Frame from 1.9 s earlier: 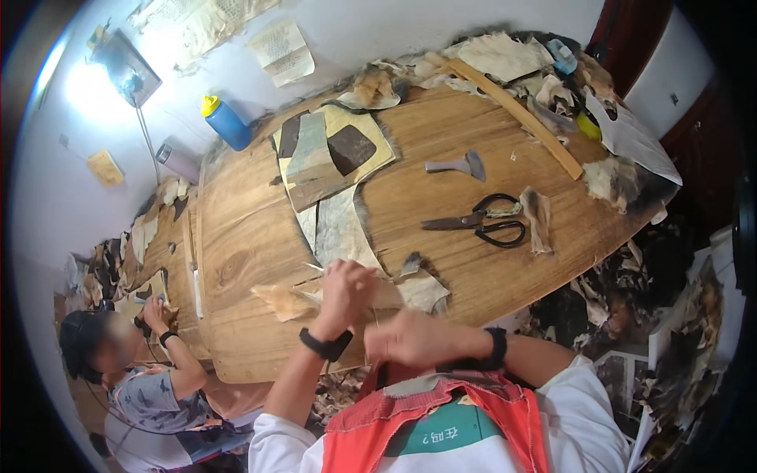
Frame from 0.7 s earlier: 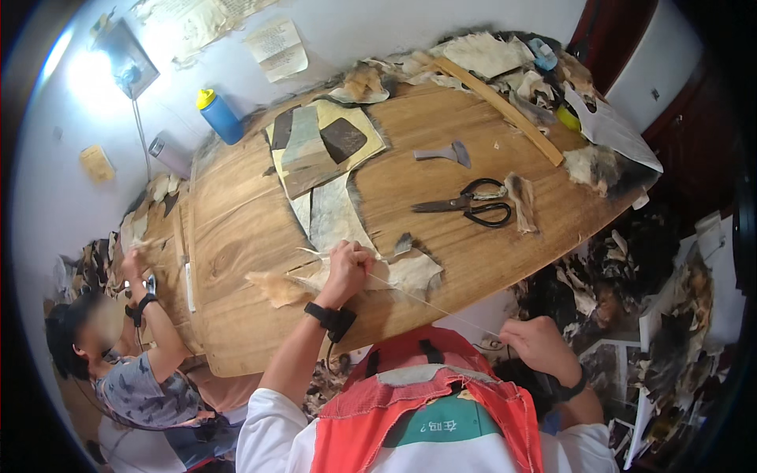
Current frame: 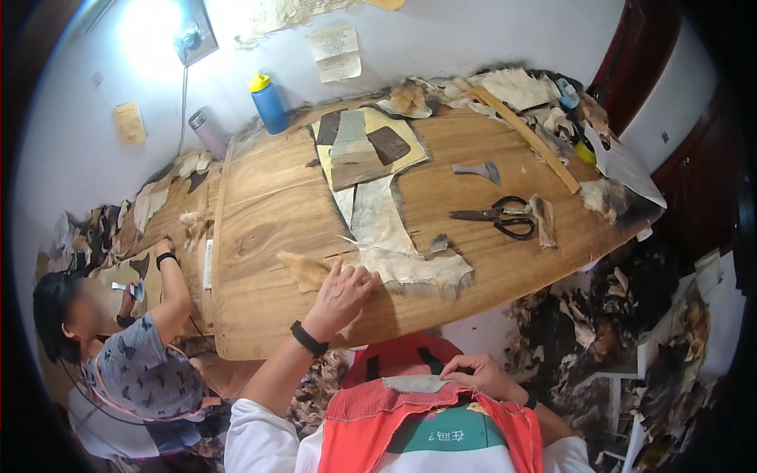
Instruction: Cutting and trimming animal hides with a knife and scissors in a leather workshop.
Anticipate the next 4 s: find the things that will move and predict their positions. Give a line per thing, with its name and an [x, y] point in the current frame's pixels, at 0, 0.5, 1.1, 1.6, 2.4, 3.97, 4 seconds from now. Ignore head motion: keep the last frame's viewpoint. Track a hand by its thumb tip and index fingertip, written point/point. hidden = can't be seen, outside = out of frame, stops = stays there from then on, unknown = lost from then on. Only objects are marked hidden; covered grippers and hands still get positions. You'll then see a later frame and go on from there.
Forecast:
grey metal hide knife: [479, 171] [479, 171] [479, 171] [479, 171] [464, 174] [387, 229] [388, 230]
yellow pattern template: [367, 145] [367, 145] [367, 145] [368, 169] [370, 184] stops
left hand: [364, 295]/[377, 272] [402, 281]/[383, 248] [426, 291]/[403, 255] [409, 292]/[384, 272] [386, 272]/[365, 266] [362, 252]/[358, 247] [363, 252]/[359, 247]
right hand: [448, 377]/[443, 373] [441, 372]/[430, 370] [448, 195]/[443, 184] [398, 215]/[379, 214] [475, 165]/[462, 152] [373, 247]/[368, 240] [373, 248]/[369, 242]

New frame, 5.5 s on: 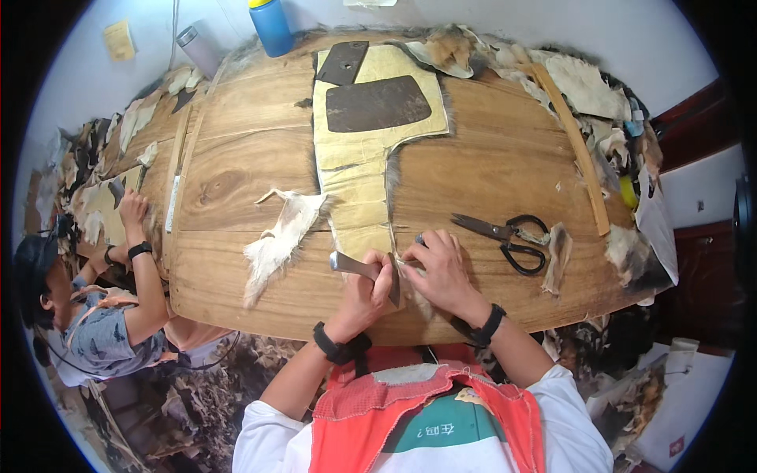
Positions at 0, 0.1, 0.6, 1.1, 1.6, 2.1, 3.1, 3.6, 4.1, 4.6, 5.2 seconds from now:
grey metal hide knife: [361, 268] [362, 273] [371, 263] [386, 280] [454, 280] [432, 224] [365, 250] [408, 266] [415, 267] [395, 256] [407, 261]
small grey fur offcut: [418, 278] [416, 283] [412, 272] [441, 247] [460, 173] stops
left hand: [387, 266]/[387, 268] [390, 270]/[388, 271] [397, 263]/[394, 263] [412, 288]/[406, 285] [435, 309]/[410, 291] [292, 264]/[322, 250] [351, 282]/[345, 281] [364, 297]/[357, 301] [328, 323]/[321, 322] [392, 302]/[386, 298] [387, 296]/[383, 293]
right hand: [409, 265]/[411, 257] [408, 265]/[411, 258] [407, 270]/[408, 265] [465, 233]/[470, 232] [437, 270]/[430, 272] [427, 228]/[408, 233] [362, 275]/[352, 271] [407, 287]/[388, 284] [426, 291]/[414, 291] [388, 279]/[378, 278] [393, 281]/[384, 278]

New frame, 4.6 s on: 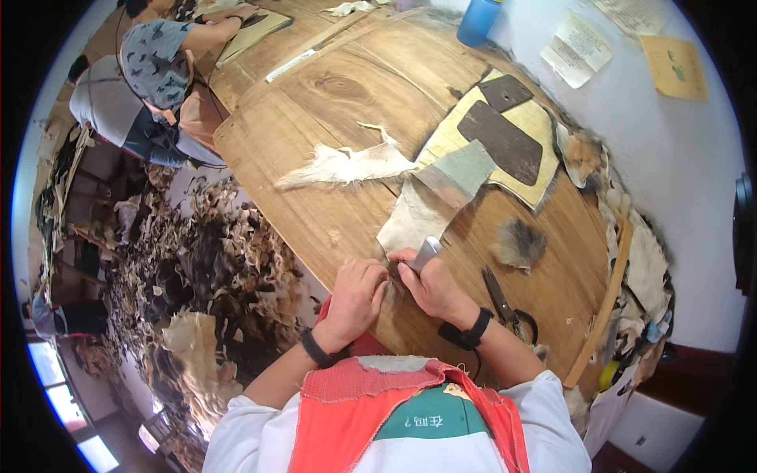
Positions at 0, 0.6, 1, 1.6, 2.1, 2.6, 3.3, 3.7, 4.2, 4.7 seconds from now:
cream and tan fur scrap: [349, 163] [349, 163] [349, 163] [349, 163] [363, 163] [365, 244] [361, 251] [297, 293] [273, 352] hidden
grey metal hide knife: [423, 254] [427, 266] [442, 272] [526, 241] [548, 279] [546, 290] [543, 308] stops
left hand: [386, 285]/[386, 278] [386, 278]/[386, 272] [361, 261]/[358, 251] [350, 229]/[337, 188] [327, 172]/[319, 162] [334, 293]/[344, 281] [341, 291]/[344, 278] [295, 299]/[295, 286] [277, 361]/[275, 353] [267, 399]/[263, 393]
right hand: [402, 266]/[395, 258] [403, 271]/[398, 263] [424, 281]/[418, 278] [524, 259]/[529, 252] [549, 286]/[557, 280] [534, 273]/[539, 259] [516, 320]/[520, 308] [475, 294]/[478, 283] [382, 292]/[382, 279] [319, 325]/[315, 312]

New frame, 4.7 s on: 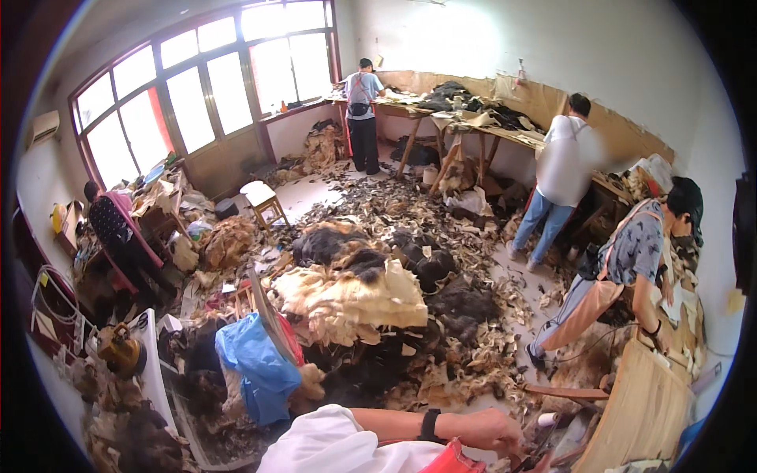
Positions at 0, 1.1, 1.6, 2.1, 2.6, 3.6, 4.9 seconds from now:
cream and tan fur scrap: hidden [522, 435] [544, 393] [548, 395] [542, 406] [534, 423] [587, 467]
large black scissors: hidden [594, 455] [533, 456] [528, 455] [527, 456] hidden hidden
left hand: [503, 448]/[510, 444] [514, 444]/[530, 438] [535, 413]/[542, 398] [541, 415]/[549, 402] [531, 434]/[540, 424] [533, 422]/[540, 424] [601, 433]/[607, 425]
right hand: [524, 457]/[531, 451] [550, 458]/[556, 463] [494, 462]/[499, 466] [495, 457]/[496, 467] [502, 455]/[500, 462] outside unknown

